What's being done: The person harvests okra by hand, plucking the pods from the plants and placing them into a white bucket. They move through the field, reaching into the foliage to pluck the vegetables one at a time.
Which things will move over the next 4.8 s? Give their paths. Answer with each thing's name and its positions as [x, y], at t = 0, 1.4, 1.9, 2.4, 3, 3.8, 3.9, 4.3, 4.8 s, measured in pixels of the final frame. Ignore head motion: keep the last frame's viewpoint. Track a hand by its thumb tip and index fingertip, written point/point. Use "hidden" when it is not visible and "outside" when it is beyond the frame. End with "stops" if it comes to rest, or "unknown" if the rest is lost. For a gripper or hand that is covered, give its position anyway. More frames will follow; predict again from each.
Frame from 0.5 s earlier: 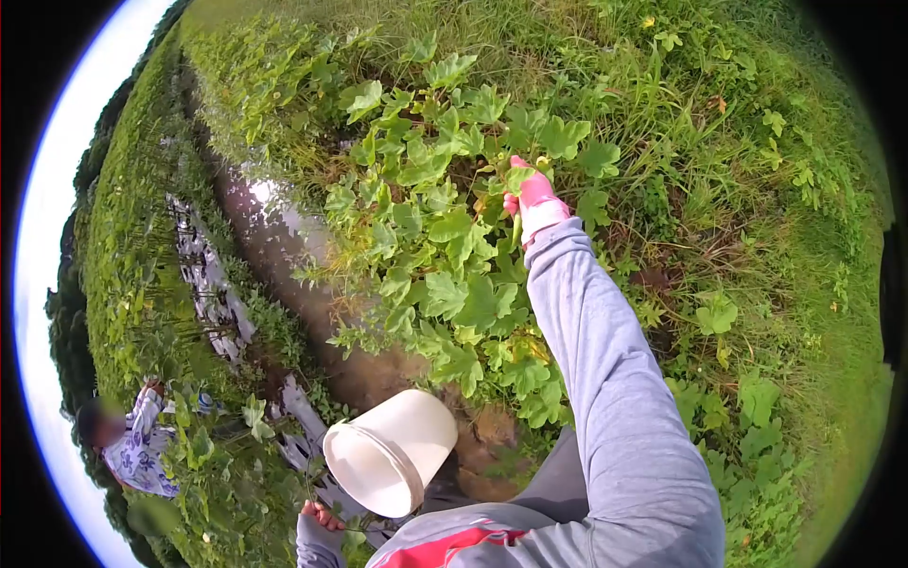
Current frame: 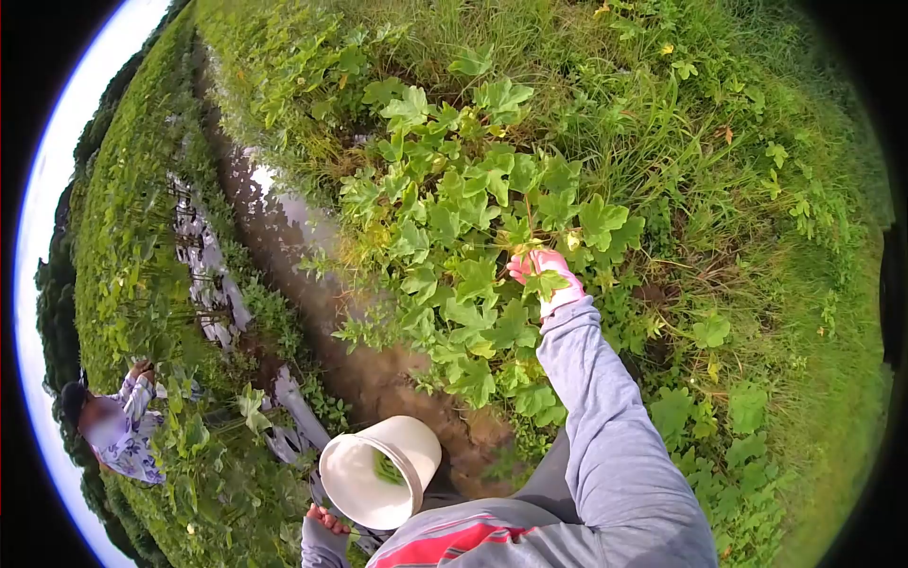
white bucket: [379, 471] [304, 506] [283, 477] [261, 488] [238, 460] [170, 362] [166, 356] [177, 310] [231, 200]
left hand: [310, 505]/[322, 514] [269, 497]/[275, 505] [220, 453]/[228, 469] [220, 467]/[224, 479] [200, 454]/[207, 461] [145, 390]/[148, 389] [143, 379]/[146, 376] [167, 306]/[177, 302] [227, 193]/[230, 190]
right hand: [536, 247]/[528, 246] [297, 496]/[311, 464] outside outside [522, 515]/[533, 515] [369, 278]/[392, 269] [324, 281]/[344, 267] [299, 366]/[320, 371] [356, 469]/[371, 476]

